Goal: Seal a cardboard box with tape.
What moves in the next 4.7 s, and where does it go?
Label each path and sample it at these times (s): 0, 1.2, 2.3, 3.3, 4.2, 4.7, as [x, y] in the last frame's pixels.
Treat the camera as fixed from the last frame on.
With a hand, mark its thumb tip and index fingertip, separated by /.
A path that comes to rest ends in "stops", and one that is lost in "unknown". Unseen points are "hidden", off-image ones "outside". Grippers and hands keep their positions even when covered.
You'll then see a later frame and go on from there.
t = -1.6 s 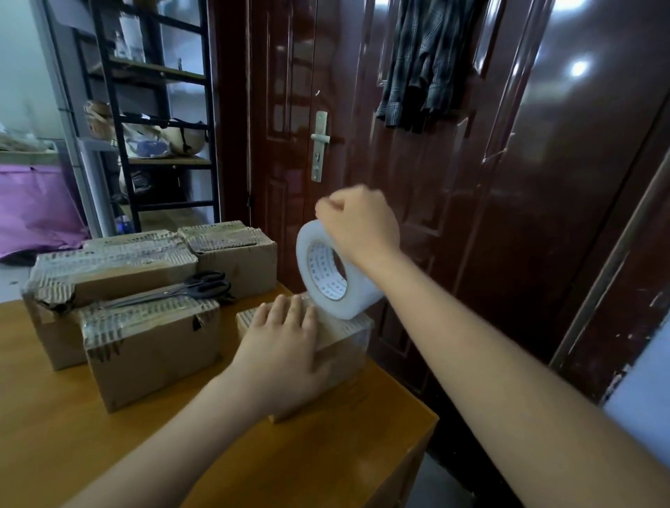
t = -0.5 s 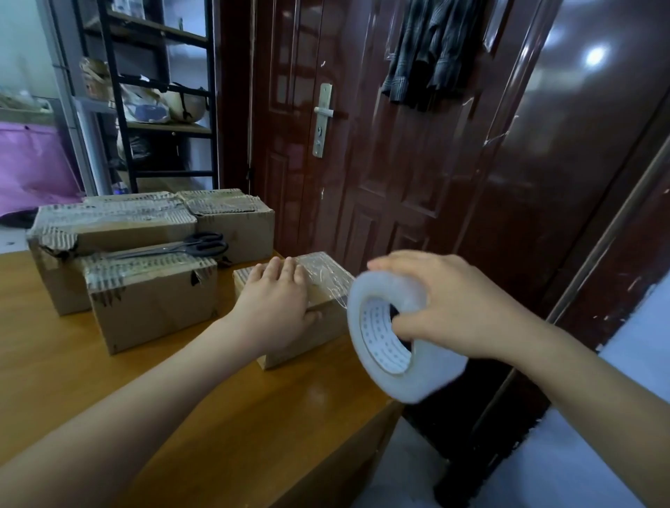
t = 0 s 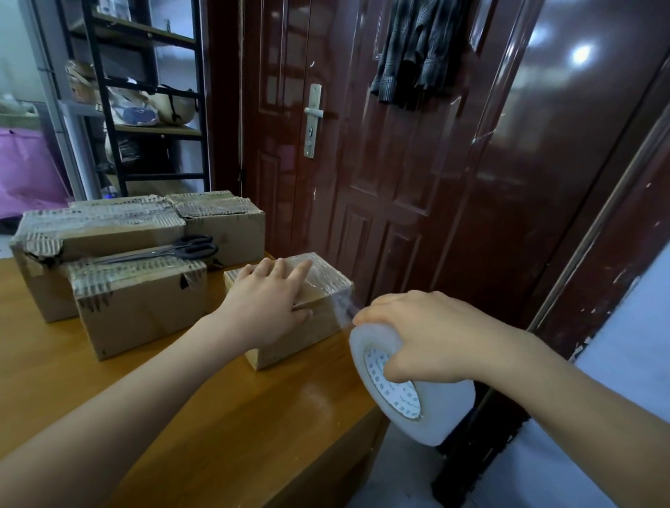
roll of clear packing tape: [410, 383] [409, 372] [361, 264] [393, 359] [373, 278] [386, 293]
small taped cardboard box: [293, 310] [293, 311] [283, 304] [292, 303] [301, 322] [299, 322]
left hand: [315, 305]/[309, 251] [316, 306]/[302, 259] [309, 295]/[289, 245] [315, 289]/[286, 270] [335, 317]/[295, 286] [322, 319]/[300, 258]
right hand: [382, 366]/[342, 323] [392, 358]/[341, 312] [357, 285]/[400, 228] [375, 344]/[334, 278] [382, 247]/[389, 213] [366, 316]/[446, 274]

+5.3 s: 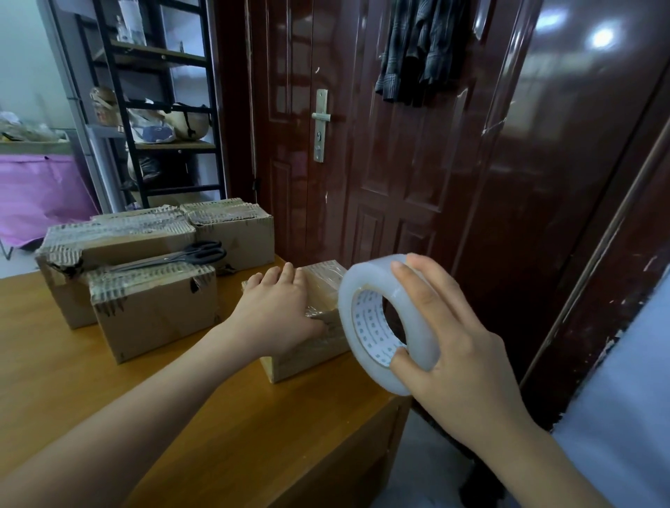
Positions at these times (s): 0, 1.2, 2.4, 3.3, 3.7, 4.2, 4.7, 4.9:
roll of clear packing tape: [390, 324] [396, 375] [394, 371] [411, 357] [392, 273] [373, 258] [366, 253] [368, 255]
small taped cardboard box: [306, 320] [305, 320] [305, 323] [304, 319] [298, 315] [302, 311] [299, 291] [299, 290]
left hand: [327, 317]/[304, 259] [334, 318]/[351, 274] [337, 326]/[334, 261] [325, 318]/[320, 263] [303, 284]/[300, 287] [327, 306]/[293, 277] [313, 279]/[297, 249] [314, 279]/[299, 249]
right hand: [397, 344]/[389, 259] [384, 374]/[338, 299] [379, 362]/[335, 294] [395, 349]/[344, 279] [390, 264]/[341, 195] [366, 229]/[376, 200] [362, 256]/[394, 204] [350, 284]/[407, 243]

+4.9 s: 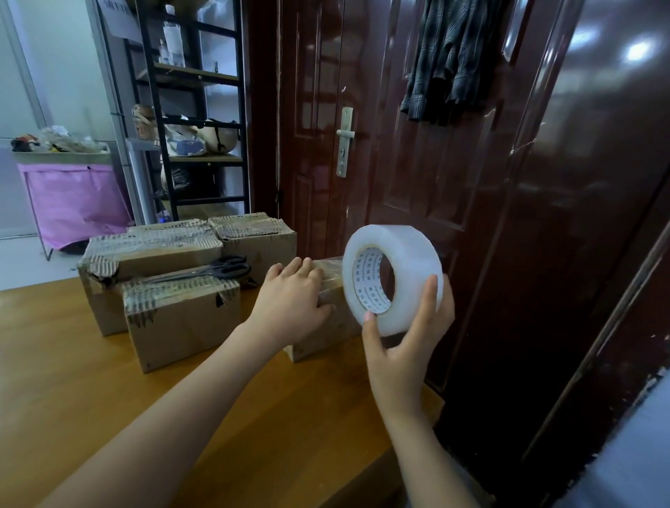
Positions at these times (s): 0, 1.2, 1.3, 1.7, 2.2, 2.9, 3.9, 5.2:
roll of clear packing tape: [393, 280] [410, 341] [417, 359] [438, 374] [421, 353] [403, 353] [337, 250] [477, 421]
small taped cardboard box: [320, 309] [329, 304] [329, 305] [324, 307] [322, 329] [318, 333] [327, 333] [335, 327]
left hand: [336, 298]/[321, 267] [334, 299]/[318, 273] [336, 299]/[320, 272] [336, 292]/[315, 283] [325, 298]/[314, 313] [357, 342]/[333, 305] [350, 333]/[318, 300] [349, 320]/[318, 273]
right hand: [373, 307]/[433, 270] [424, 350]/[414, 275] [431, 359]/[405, 285] [434, 357]/[386, 308] [415, 330]/[365, 272] [405, 335]/[373, 283] [331, 191]/[323, 194] [458, 408]/[393, 365]

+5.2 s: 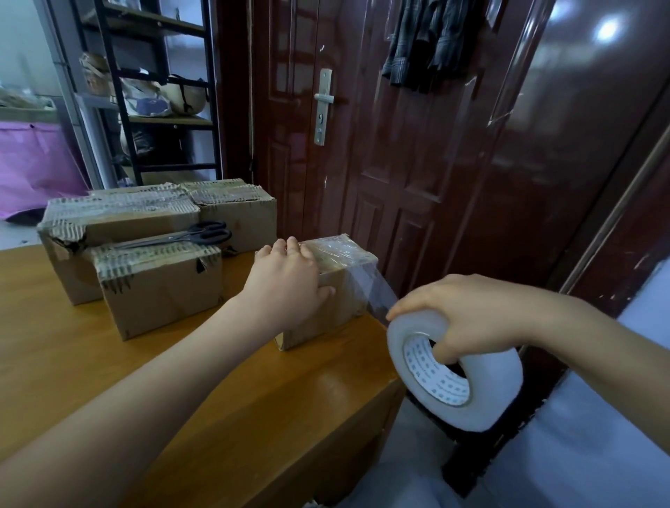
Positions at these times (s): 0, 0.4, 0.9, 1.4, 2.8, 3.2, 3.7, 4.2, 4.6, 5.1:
roll of clear packing tape: [453, 369] [449, 371] [445, 371] [442, 372] [470, 318] [439, 317] [423, 296] [416, 286] [417, 302] [414, 342]
small taped cardboard box: [319, 291] [319, 290] [316, 291] [317, 292] [332, 289] [325, 300] [323, 302] [322, 302] [323, 301] [330, 301]
left hand: [333, 283]/[302, 239] [339, 279]/[323, 239] [346, 286]/[339, 241] [358, 278]/[347, 239] [340, 275]/[320, 268] [327, 272]/[313, 276] [344, 271]/[358, 240] [356, 302]/[360, 244] [358, 299]/[358, 247] [362, 303]/[359, 248]
right hand: [437, 359]/[376, 324] [429, 356]/[374, 320] [425, 352]/[373, 316] [420, 346]/[371, 316] [461, 300]/[409, 247] [426, 298]/[380, 260] [385, 250]/[378, 213] [425, 286]/[466, 255] [419, 317]/[472, 262] [416, 353]/[420, 280]

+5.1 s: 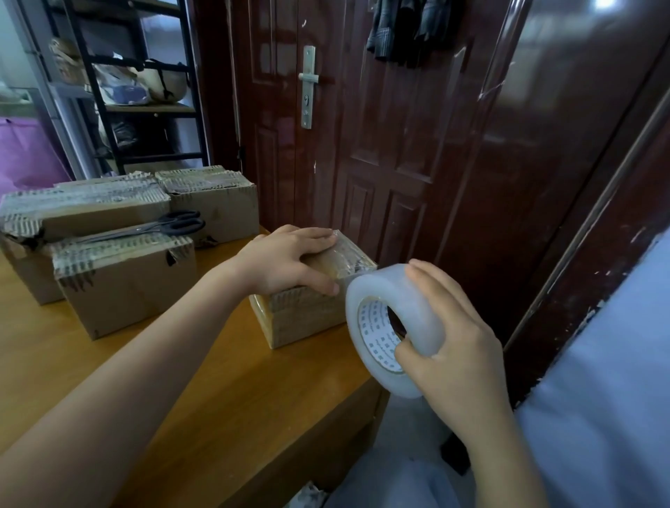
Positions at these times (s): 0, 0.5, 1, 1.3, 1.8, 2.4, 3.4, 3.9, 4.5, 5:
roll of clear packing tape: [396, 330] [390, 323] [408, 250] [364, 207] [342, 201] [358, 214] [382, 290] [354, 243] [355, 241] [344, 233]
small taped cardboard box: [311, 290] [309, 290] [301, 286] [305, 289] [307, 287] [308, 286] [285, 289] [285, 295] [288, 294] [280, 294]
left hand: [342, 291]/[341, 233] [338, 299]/[343, 242] [313, 261]/[314, 260] [321, 245]/[319, 232] [319, 279]/[300, 262] [319, 275]/[300, 261] [290, 239]/[278, 262] [304, 264]/[298, 236] [317, 287]/[315, 225] [315, 293]/[319, 236]
right hand: [399, 341]/[401, 264] [394, 329]/[395, 253] [403, 234]/[400, 164] [338, 170]/[328, 159] [351, 186]/[357, 137] [364, 228]/[373, 146] [369, 271]/[311, 208] [306, 180]/[313, 134] [362, 256]/[402, 198] [360, 245]/[367, 166]

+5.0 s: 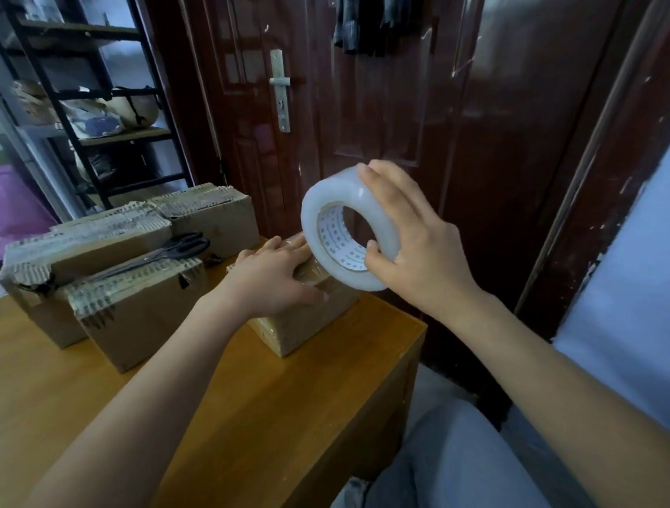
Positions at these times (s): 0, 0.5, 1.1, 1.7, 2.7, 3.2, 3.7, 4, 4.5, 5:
roll of clear packing tape: [352, 229] [426, 331] [416, 299] [373, 298] [356, 221] [300, 205] [302, 206] [354, 242] [388, 319] [381, 311]
small taped cardboard box: [296, 299] [299, 294] [297, 293] [287, 298] [301, 294] [294, 296] [297, 296] [295, 294] [301, 286] [290, 275]
left hand: [330, 292]/[323, 236] [330, 290]/[316, 232] [299, 266]/[303, 259] [334, 284]/[292, 266] [317, 262]/[309, 256] [320, 287]/[282, 240] [321, 280]/[281, 236] [321, 282]/[279, 238] [321, 279]/[278, 241] [308, 268]/[265, 238]
right hand: [369, 239]/[365, 161] [408, 315]/[356, 273] [406, 280]/[348, 229] [382, 295]/[341, 237] [348, 195]/[349, 161] [298, 210]/[302, 148] [302, 224]/[293, 154] [355, 242]/[333, 160] [386, 316]/[345, 250] [367, 303]/[328, 247]

